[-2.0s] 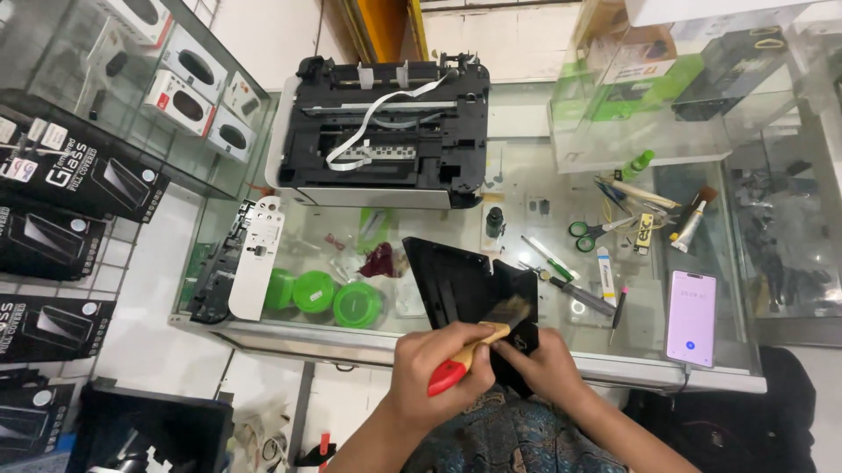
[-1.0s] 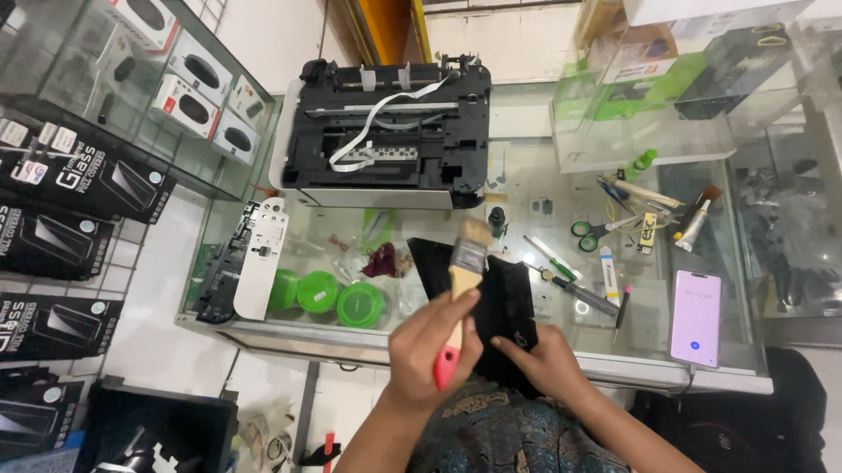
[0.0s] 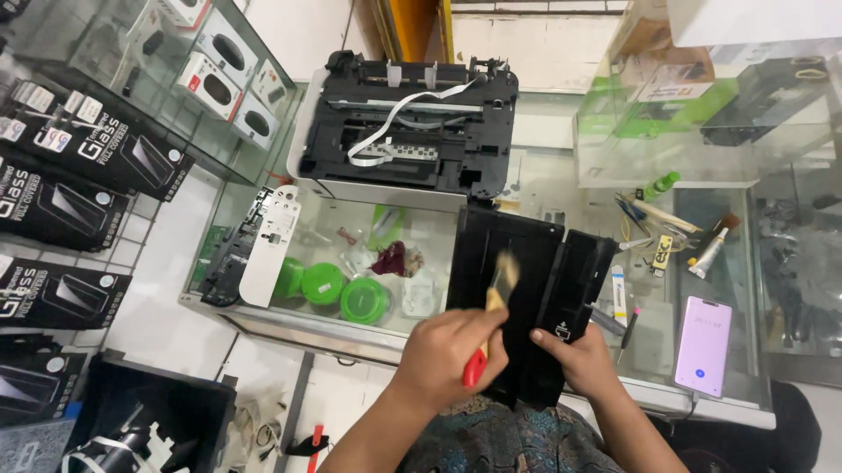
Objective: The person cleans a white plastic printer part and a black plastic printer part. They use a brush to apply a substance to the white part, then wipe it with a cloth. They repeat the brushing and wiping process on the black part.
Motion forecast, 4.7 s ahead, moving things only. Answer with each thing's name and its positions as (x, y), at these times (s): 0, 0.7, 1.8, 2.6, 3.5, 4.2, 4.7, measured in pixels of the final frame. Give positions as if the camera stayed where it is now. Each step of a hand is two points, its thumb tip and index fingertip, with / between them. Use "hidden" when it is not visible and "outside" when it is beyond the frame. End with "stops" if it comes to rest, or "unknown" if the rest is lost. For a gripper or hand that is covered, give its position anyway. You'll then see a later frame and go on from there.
paintbrush with red-tipped wooden handle: (491, 319) (479, 292) (447, 280) (468, 351) (450, 297) (518, 354) (483, 332)
black plastic printer tray: (526, 302) (524, 302) (535, 306) (555, 306) (579, 291) (624, 301) (621, 318)
left hand: (498, 334)/(506, 314) (486, 298)/(497, 285) (460, 281)/(466, 266) (470, 354)/(485, 368) (457, 304)/(462, 299) (522, 372)/(537, 353) (510, 368)/(501, 339)
right hand: (535, 335)/(539, 327) (534, 337)/(554, 348) (544, 338)/(550, 334) (570, 322)/(574, 301) (592, 299)/(594, 296) (598, 287)/(600, 274) (665, 315)/(627, 297)

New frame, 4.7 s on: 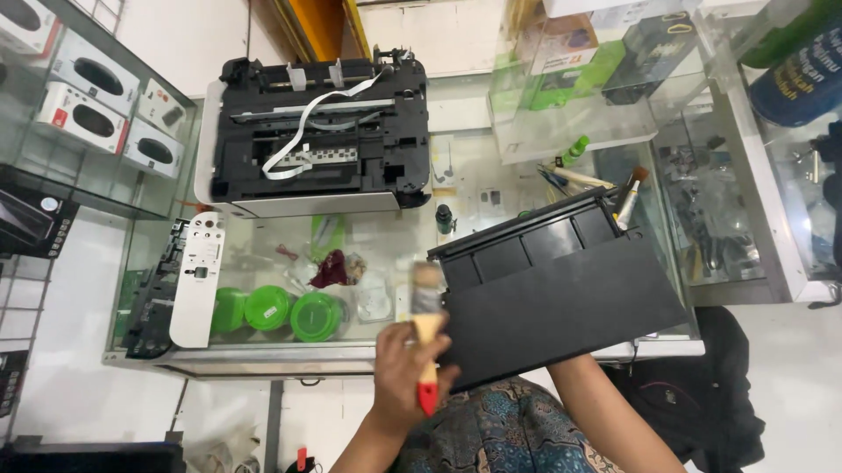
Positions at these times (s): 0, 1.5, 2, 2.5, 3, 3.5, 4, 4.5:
paintbrush with red-tipped wooden handle: (426, 336) (357, 289) (352, 286) (348, 281) (340, 279) (379, 326) (339, 339) (331, 346)
black plastic printer tray: (555, 292) (485, 316) (480, 312) (469, 298) (466, 286) (451, 275) (418, 298) (411, 316)
left hand: (458, 366)/(444, 340) (381, 298)/(376, 286) (383, 294)/(371, 284) (370, 280)/(359, 280) (366, 281)/(352, 270) (401, 316)/(379, 313) (359, 323)/(339, 321) (353, 335)/(335, 331)
right hand: (595, 279)/(561, 267) (549, 278)/(541, 274) (550, 254)/(533, 257) (538, 274)/(533, 270) (546, 261)/(534, 264) (538, 279)/(517, 273) (517, 315)/(510, 303) (485, 324)/(490, 317)

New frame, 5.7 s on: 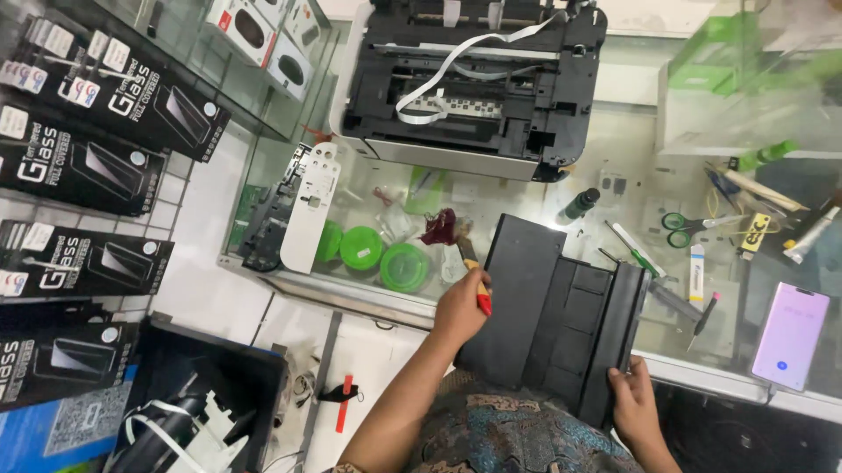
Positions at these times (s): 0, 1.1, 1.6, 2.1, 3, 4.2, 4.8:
paintbrush with red-tipped wooden handle: (475, 273) (420, 261) (495, 273) (507, 251) (473, 289) (439, 240) (414, 324)
black plastic printer tray: (550, 319) (460, 265) (460, 264) (462, 264) (463, 261) (466, 266) (477, 267)
left hand: (490, 292)/(487, 282) (446, 282)/(436, 262) (503, 274)/(514, 276) (519, 255)/(518, 257) (477, 293)/(474, 299) (466, 270)/(459, 247) (406, 321)/(417, 304)
right hand: (614, 370)/(619, 368) (521, 307)/(533, 308) (528, 317)/(526, 306) (527, 315)/(527, 308) (529, 313)/(530, 307) (532, 316)/(535, 309) (646, 329)/(670, 315)

